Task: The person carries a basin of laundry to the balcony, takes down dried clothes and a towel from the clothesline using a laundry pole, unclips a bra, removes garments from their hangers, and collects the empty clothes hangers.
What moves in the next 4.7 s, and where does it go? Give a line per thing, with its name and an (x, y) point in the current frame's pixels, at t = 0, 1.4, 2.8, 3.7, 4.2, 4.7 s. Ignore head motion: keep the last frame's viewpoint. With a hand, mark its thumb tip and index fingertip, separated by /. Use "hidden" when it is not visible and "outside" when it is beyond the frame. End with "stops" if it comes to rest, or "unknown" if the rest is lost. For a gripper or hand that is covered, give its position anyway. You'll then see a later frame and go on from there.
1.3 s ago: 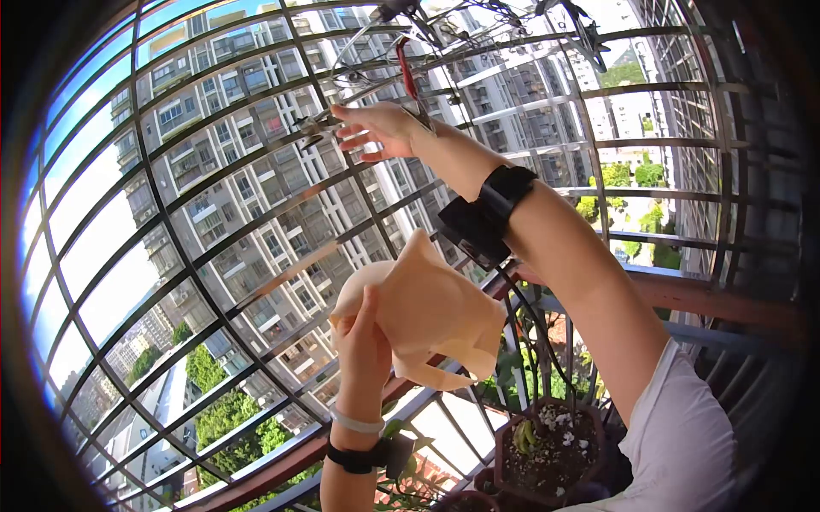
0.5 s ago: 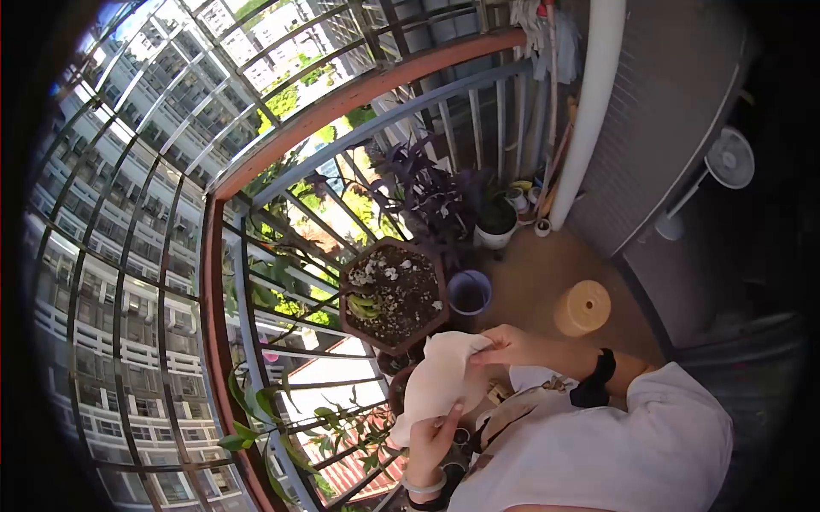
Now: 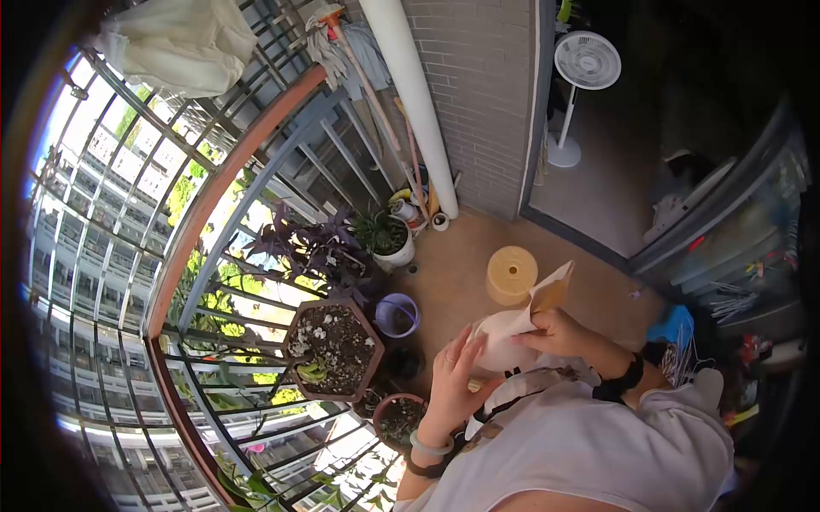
beige bra: (510, 335) (700, 112) hidden hidden hidden hidden
left hand: (495, 370)/(480, 335) (691, 100)/(688, 102) (663, 220)/(664, 222) (708, 328)/(711, 329) (682, 361)/(686, 364) (677, 369)/(676, 379)
right hand: (518, 343)/(517, 333) (736, 222)/(733, 222) (647, 397)/(645, 395) (660, 385)/(657, 391) (661, 375)/(645, 380) (666, 382)/(656, 382)

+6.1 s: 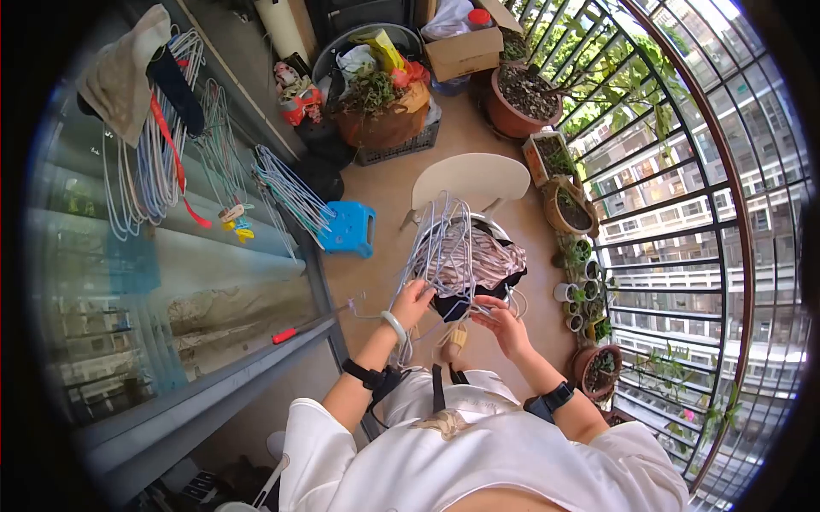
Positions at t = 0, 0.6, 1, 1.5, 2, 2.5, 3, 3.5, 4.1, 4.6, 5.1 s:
bunch of wire hangers: (442, 256) (403, 297) (355, 307) (352, 296) (377, 319) (397, 359) (403, 352) (326, 364) (289, 351) (301, 340) (317, 371)
white wire hanger: hidden hidden hidden hidden hidden (385, 277) (392, 312) (378, 226) (311, 160) (311, 181) (296, 176)
left hand: (431, 289)/(431, 290) (409, 312)/(404, 305) (362, 316)/(358, 309) (361, 312)/(351, 284) (404, 344)/(385, 315) (417, 374)/(410, 357) (425, 365)/(418, 344) (323, 367)/(321, 355) (282, 362)/(284, 351) (293, 349)/(299, 341) (317, 377)/(321, 372)
right hand: (493, 309)/(480, 300) (423, 324)/(415, 306) (431, 329)/(426, 318) (411, 349)/(402, 334) (448, 371)/(439, 360) (474, 368)/(468, 364) (473, 384)/(461, 377) (416, 280)/(409, 275) (292, 170)/(293, 170) (325, 198)/(325, 193) (383, 295)/(385, 290)

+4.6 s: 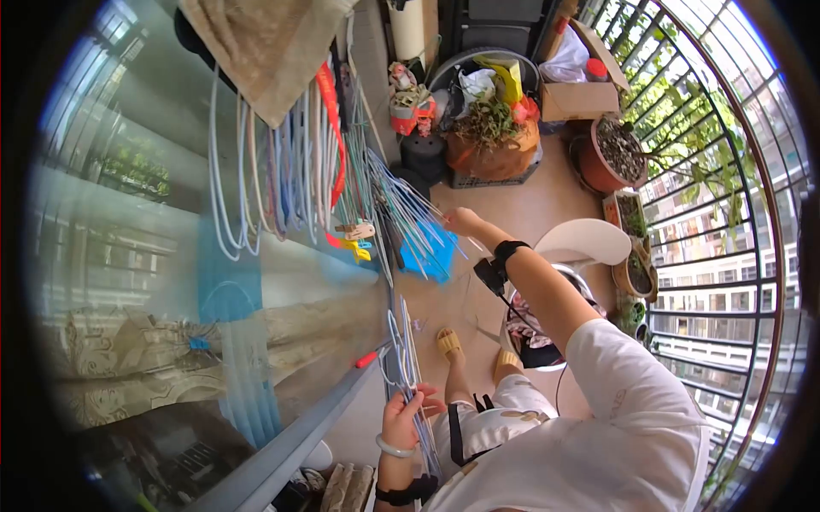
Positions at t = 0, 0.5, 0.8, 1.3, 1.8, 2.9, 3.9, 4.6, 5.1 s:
bunch of wire hangers: (410, 378) (420, 404) (421, 407) (406, 393) (397, 386) (405, 368) (477, 271) (511, 319) (432, 395)
white wire hanger: (413, 198) (396, 189) (396, 189) (396, 189) (396, 189) hidden hidden hidden hidden
thin gray wire hanger: hidden (491, 296) (491, 296) (491, 296) (481, 288) (457, 172) hidden hidden hidden
cream wire hangers: hidden hidden hidden hidden hidden hidden hidden (571, 233) (430, 163)
left hand: (418, 394)/(423, 387) (422, 417)/(425, 412) (419, 423)/(422, 421) (409, 412)/(409, 412) (409, 411)/(410, 411) (412, 384)/(417, 378) (484, 273)/(487, 270) (507, 313)/(509, 306) (438, 394)/(439, 386)
right hand: (446, 229)/(445, 223) (472, 332)/(473, 327) (459, 349)/(460, 349) (451, 326)/(454, 328) (449, 317)/(450, 319) (430, 191)/(429, 186) (508, 335)/(499, 328) (574, 293)/(565, 289) (459, 190)/(462, 195)

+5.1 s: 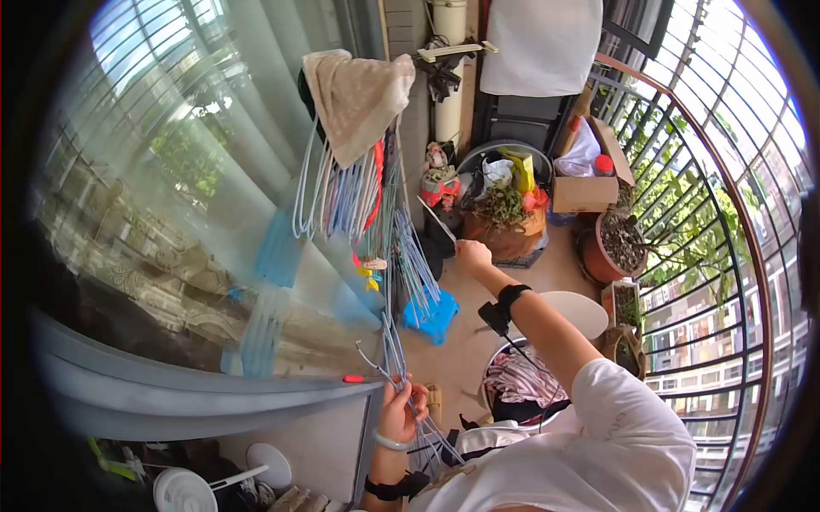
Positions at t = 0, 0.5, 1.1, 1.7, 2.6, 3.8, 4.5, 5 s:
bunch of wire hangers: (400, 384) (388, 374) (453, 360) (460, 362) (375, 363) (491, 346) (467, 347) (474, 334)
cream wire hangers: (439, 224) (428, 253) hidden hidden hidden hidden hidden hidden
light blue wire hanger: hidden hidden hidden (497, 306) (426, 227) hidden hidden hidden
gray wire hanger: hidden hidden hidden hidden hidden hidden (538, 316) (492, 344)
left hand: (405, 383)/(407, 378) (391, 379)/(394, 372) (463, 359)/(467, 348) (467, 357)/(470, 343) (385, 378)/(389, 368) (503, 375)/(507, 360) (478, 386)/(479, 363) (495, 389)/(508, 367)
right hand: (458, 248)/(460, 253) (444, 273)/(449, 271) (479, 399)/(472, 392) (498, 381)/(496, 380) (445, 243)/(447, 245) (496, 400)/(489, 394) (491, 357)/(484, 353) (483, 404)/(470, 396)

